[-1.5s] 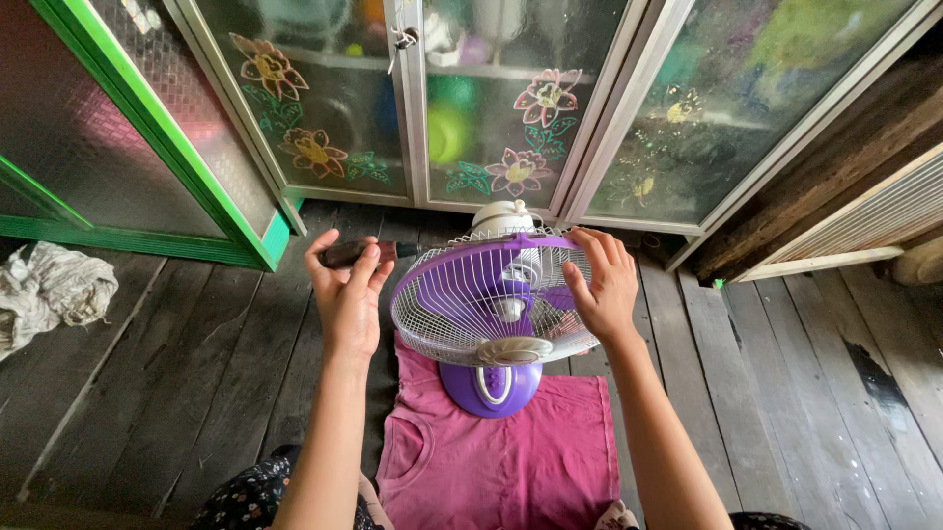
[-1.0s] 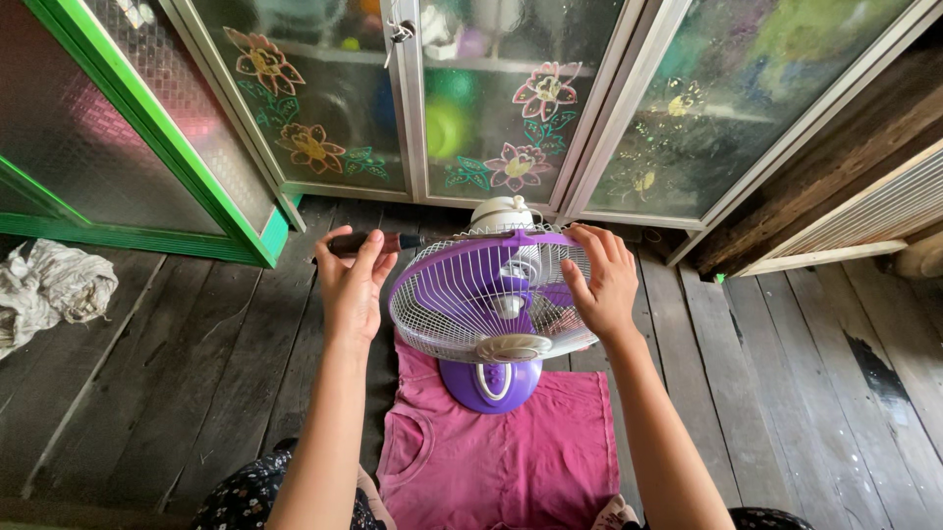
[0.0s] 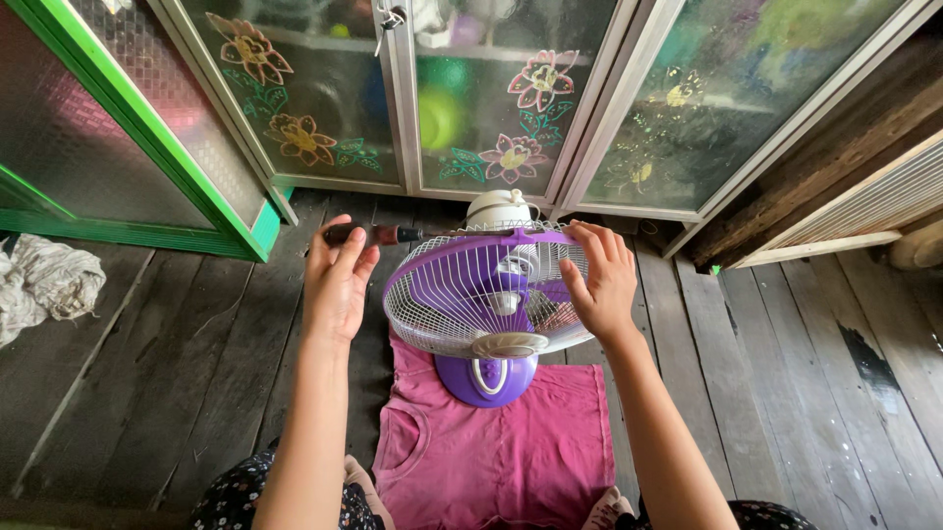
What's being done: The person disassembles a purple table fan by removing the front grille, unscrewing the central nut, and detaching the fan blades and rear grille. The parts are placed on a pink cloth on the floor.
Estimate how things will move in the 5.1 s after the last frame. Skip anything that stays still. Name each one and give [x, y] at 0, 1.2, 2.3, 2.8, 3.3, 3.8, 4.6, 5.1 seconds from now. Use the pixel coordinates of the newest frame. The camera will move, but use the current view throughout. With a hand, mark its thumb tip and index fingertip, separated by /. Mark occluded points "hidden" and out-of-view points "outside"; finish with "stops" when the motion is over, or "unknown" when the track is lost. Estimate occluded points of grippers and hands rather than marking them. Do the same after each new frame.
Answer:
left hand: [358, 233]/[344, 219] [352, 228]/[346, 210] [363, 243]/[375, 229] [363, 234]/[383, 238] [381, 242]/[381, 244] [373, 258]/[370, 237] [352, 251]/[349, 232] [352, 232]/[357, 235]

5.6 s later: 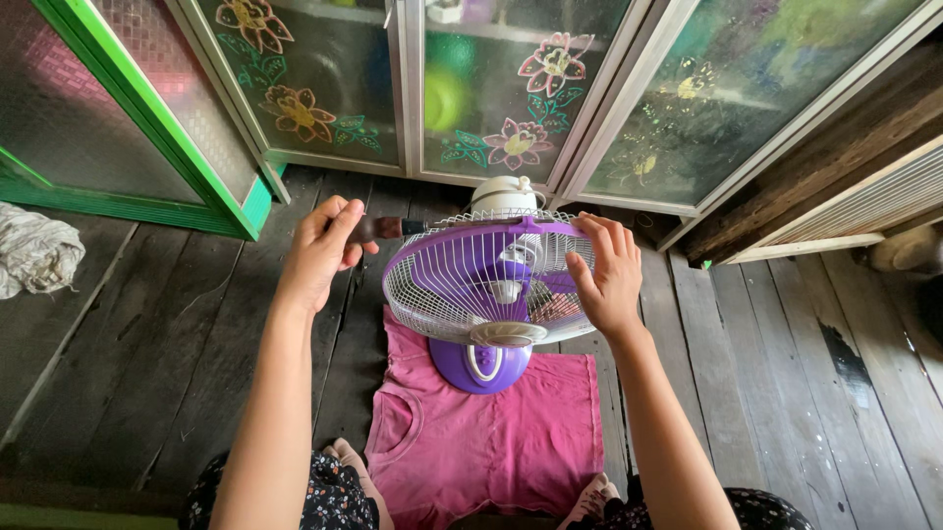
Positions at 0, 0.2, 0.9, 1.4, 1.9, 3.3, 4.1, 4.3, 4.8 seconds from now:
left hand: [358, 206]/[356, 229] [355, 223]/[346, 209] [350, 233]/[347, 211] [350, 202]/[357, 218] [348, 200]/[348, 222] [349, 208]/[349, 203] [345, 204]/[347, 200] [345, 197]/[342, 202] [338, 205]/[338, 196]

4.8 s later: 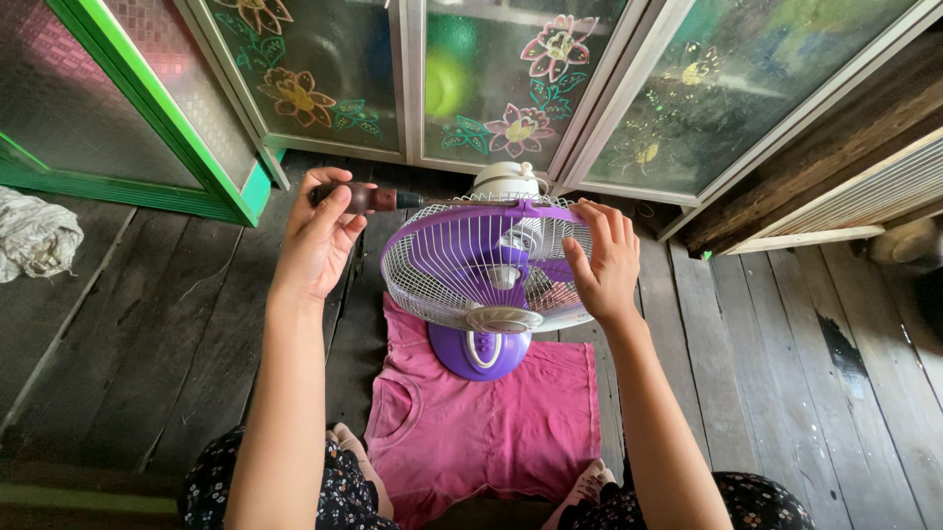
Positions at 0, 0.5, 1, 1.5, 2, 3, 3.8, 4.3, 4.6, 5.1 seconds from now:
dark-handled screwdriver: [393, 199] [393, 203] [380, 206] [396, 370] [451, 404] [459, 402] [451, 397] stops
left hand: [338, 190]/[338, 181] [338, 183]/[344, 179] [326, 182]/[332, 200] [355, 338]/[358, 342] [432, 389]/[428, 395] [461, 395]/[461, 396] [507, 181]/[497, 179] [511, 182]/[495, 181] [510, 182]/[497, 183] [509, 193]/[496, 189]
right hand: [562, 238]/[576, 205] [563, 238]/[576, 206] [562, 239]/[574, 206] [556, 241]/[574, 196] [578, 368]/[574, 360] [516, 413]/[516, 407] [526, 235]/[548, 225] [522, 242]/[549, 222] [522, 243]/[540, 208] [527, 248]/[544, 220]

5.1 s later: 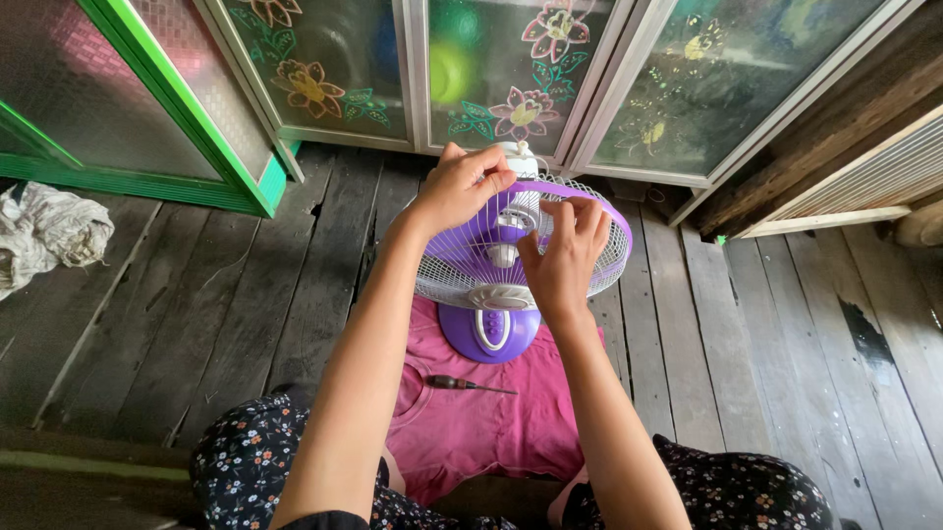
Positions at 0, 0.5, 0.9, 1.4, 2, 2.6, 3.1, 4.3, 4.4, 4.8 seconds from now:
white wire front grille: [504, 274] [506, 278] [506, 283] [510, 300] [534, 366] [593, 373] [620, 353] [648, 358] [651, 358] [651, 370]
left hand: [512, 180]/[500, 177] [521, 195]/[506, 189] [523, 199]/[512, 194] [523, 198]/[510, 188] [520, 203]/[507, 183] [549, 336]/[546, 336] [558, 371]/[551, 363] [504, 361]/[503, 354] [509, 356]/[507, 349] [505, 301]/[511, 290]
right hand: [529, 234]/[545, 206] [535, 245]/[549, 215] [531, 257]/[549, 225] [525, 295]/[536, 242] [548, 369]/[555, 338] [587, 385]/[601, 364] [598, 400]/[603, 394] [593, 395]/[593, 395] [582, 383]/[585, 384] [512, 316]/[512, 317]

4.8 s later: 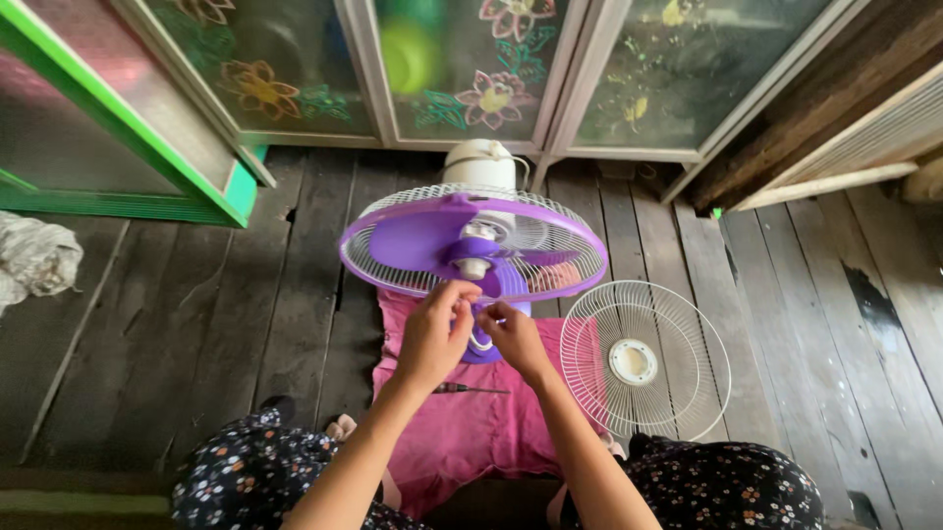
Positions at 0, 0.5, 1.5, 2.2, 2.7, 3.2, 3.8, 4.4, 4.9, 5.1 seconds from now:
left hand: [464, 306]/[469, 293] [470, 259]/[474, 230] [478, 256]/[471, 237] stops
right hand: [482, 316]/[483, 316] [482, 262]/[453, 265] [480, 265]/[462, 274] [472, 264]/[488, 279] [495, 262]/[474, 280] [503, 263]/[475, 269] [494, 262]/[476, 278] [472, 267]/[472, 279] [470, 267]/[476, 291] [475, 262]/[461, 272]

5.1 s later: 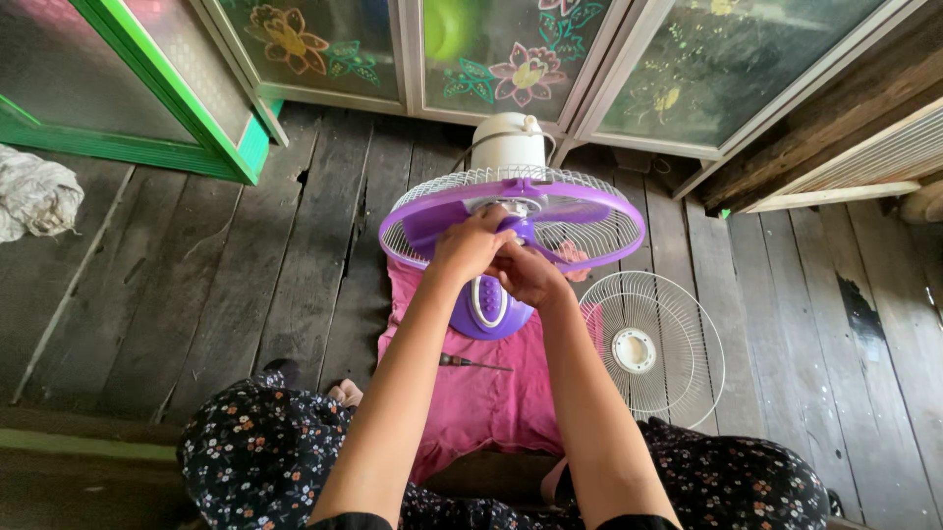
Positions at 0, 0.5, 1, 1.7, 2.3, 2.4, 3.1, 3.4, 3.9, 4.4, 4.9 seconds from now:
right hand: [500, 238]/[485, 247] [510, 239]/[491, 256] [524, 238]/[501, 229] [502, 239]/[483, 246] [508, 248]/[517, 262] [509, 250]/[520, 259] [502, 236]/[501, 260] [508, 239]/[513, 266] [522, 239]/[500, 246] [498, 233]/[512, 246] [521, 227]/[493, 226]

